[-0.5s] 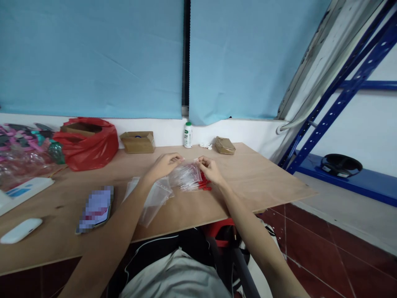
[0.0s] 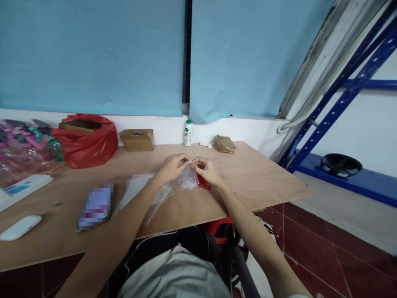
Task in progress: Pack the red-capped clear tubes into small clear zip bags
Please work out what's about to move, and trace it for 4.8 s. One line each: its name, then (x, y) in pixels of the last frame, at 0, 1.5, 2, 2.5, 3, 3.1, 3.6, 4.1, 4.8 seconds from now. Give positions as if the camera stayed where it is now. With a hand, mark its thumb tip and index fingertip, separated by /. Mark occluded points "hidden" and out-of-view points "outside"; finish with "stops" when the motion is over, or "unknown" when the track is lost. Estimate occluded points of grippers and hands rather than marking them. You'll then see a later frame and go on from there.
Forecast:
clear zip bag: (187, 174) (187, 173) (187, 173) (185, 170) (158, 174) (157, 179) (158, 184) hidden hidden
left hand: (191, 161)/(191, 163) (191, 161)/(190, 164) (192, 160)/(191, 161) (185, 153)/(186, 158) (133, 136)/(141, 144) (133, 138)/(142, 145) (163, 149)/(164, 155) (173, 155)/(168, 142) (175, 156)/(176, 146)
right hand: (190, 166)/(193, 167) (192, 166)/(194, 166) (194, 162)/(196, 164) (195, 159)/(199, 164) (166, 160)/(174, 164) (167, 163)/(172, 165) (168, 171)/(171, 171) (177, 157)/(177, 149) (178, 156)/(179, 144)

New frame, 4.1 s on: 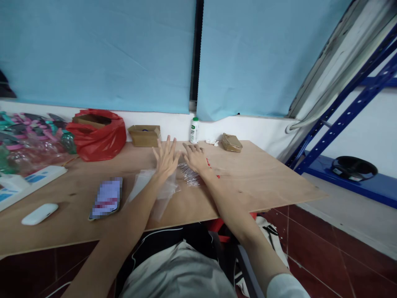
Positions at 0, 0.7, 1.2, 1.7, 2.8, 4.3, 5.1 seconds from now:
left hand: (180, 152)/(176, 139) (182, 153)/(184, 142) (189, 160)/(193, 160) (195, 169)/(195, 171) (197, 164)/(198, 164) (191, 152)/(190, 148) (171, 139)/(173, 157)
right hand: (184, 154)/(184, 145) (185, 153)/(187, 141) (202, 152)/(203, 155) (211, 167)/(218, 171) (200, 163)/(202, 162) (199, 147)/(202, 149) (189, 157)/(192, 158)

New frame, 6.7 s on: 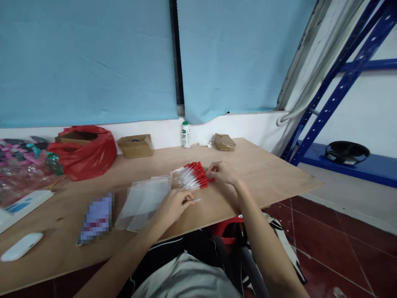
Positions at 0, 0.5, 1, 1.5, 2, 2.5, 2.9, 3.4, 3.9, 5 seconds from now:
red-capped clear tube: hidden hidden hidden hidden hidden hidden (196, 176) (198, 180) (197, 181) (188, 183)
left hand: (193, 202)/(193, 202) (191, 194)/(193, 187) (165, 176)/(169, 173) (170, 169)/(171, 184) (152, 176)/(159, 192) unknown
right hand: (208, 173)/(209, 174) (206, 181)/(208, 180) (202, 169)/(201, 166) (190, 178)/(192, 179) (188, 178)/(191, 179) (223, 162)/(229, 165) (205, 173)/(206, 173) (201, 171)/(207, 171) (209, 171)/(214, 170) (193, 186)/(191, 189)

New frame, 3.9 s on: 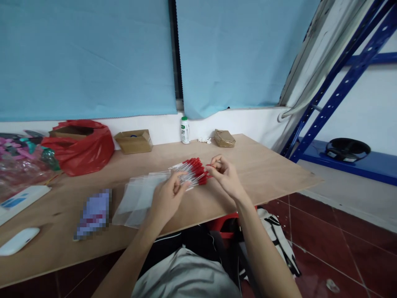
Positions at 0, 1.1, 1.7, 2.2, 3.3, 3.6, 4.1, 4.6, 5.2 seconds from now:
red-capped clear tube: (195, 177) (186, 178) (186, 181) (147, 157) (178, 169) (183, 168) (193, 166) (195, 169) (188, 158)
left hand: (188, 183)/(188, 179) (180, 176)/(185, 177) (179, 179)/(181, 179) (139, 152)/(148, 164) (185, 171)/(183, 170) (190, 169)/(189, 169) (201, 167)/(199, 164) (200, 172)/(204, 169) (191, 159)/(191, 156)
right hand: (207, 167)/(213, 166) (191, 182)/(190, 184) (195, 184)/(193, 186) (210, 169)/(207, 171) (193, 192)/(193, 192) (197, 188)/(195, 183) (205, 169)/(203, 169) (212, 169)/(212, 170) (193, 165)/(190, 168)

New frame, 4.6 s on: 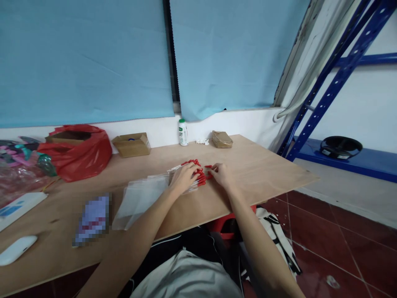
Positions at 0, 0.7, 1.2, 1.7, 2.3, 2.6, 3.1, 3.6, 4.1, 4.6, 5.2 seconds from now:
red-capped clear tube: (194, 171) (186, 161) (187, 163) (103, 122) (176, 158) (182, 161) (192, 166) (195, 168) (193, 165) (191, 161) (186, 157)
left hand: (199, 174)/(202, 171) (189, 161)/(189, 159) (186, 160)/(187, 163) (109, 117)/(112, 123) (182, 159)/(180, 157) (188, 160)/(187, 159) (197, 168)/(197, 168) (202, 169)/(203, 167) (201, 172)/(205, 168) (195, 164)/(196, 161) (186, 155)/(182, 154)
right hand: (210, 171)/(211, 172) (191, 167)/(188, 171) (192, 168)/(188, 171) (211, 156)/(207, 160) (192, 176)/(191, 178) (195, 184)/(197, 184) (197, 188)/(198, 187) (209, 168)/(207, 168) (208, 168)/(208, 169) (203, 165)/(199, 165) (190, 163)/(186, 164)

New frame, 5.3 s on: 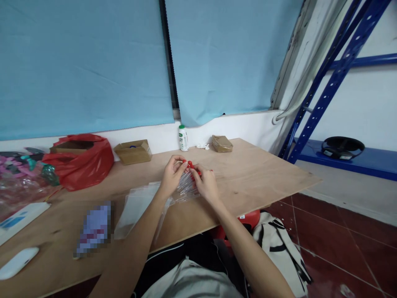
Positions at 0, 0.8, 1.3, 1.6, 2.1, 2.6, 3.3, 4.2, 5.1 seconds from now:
red-capped clear tube: (187, 164) (182, 162) (185, 164) (188, 166) (186, 167) (189, 172) (109, 133) (193, 164) (200, 171)
left hand: (188, 163)/(184, 161) (167, 155)/(166, 158) (176, 159)/(174, 161) (184, 163)/(184, 163) (186, 165)/(185, 167) (187, 170)/(185, 179) (169, 152)/(168, 156) (198, 165)/(197, 164) (205, 174)/(206, 170)
right hand: (192, 169)/(188, 169) (194, 169)/(194, 173) (198, 174)/(201, 171) (197, 167)/(196, 162) (190, 173)/(188, 174) (191, 178)/(188, 176) (216, 168)/(212, 172) (197, 192)/(199, 190) (211, 171)/(210, 171)

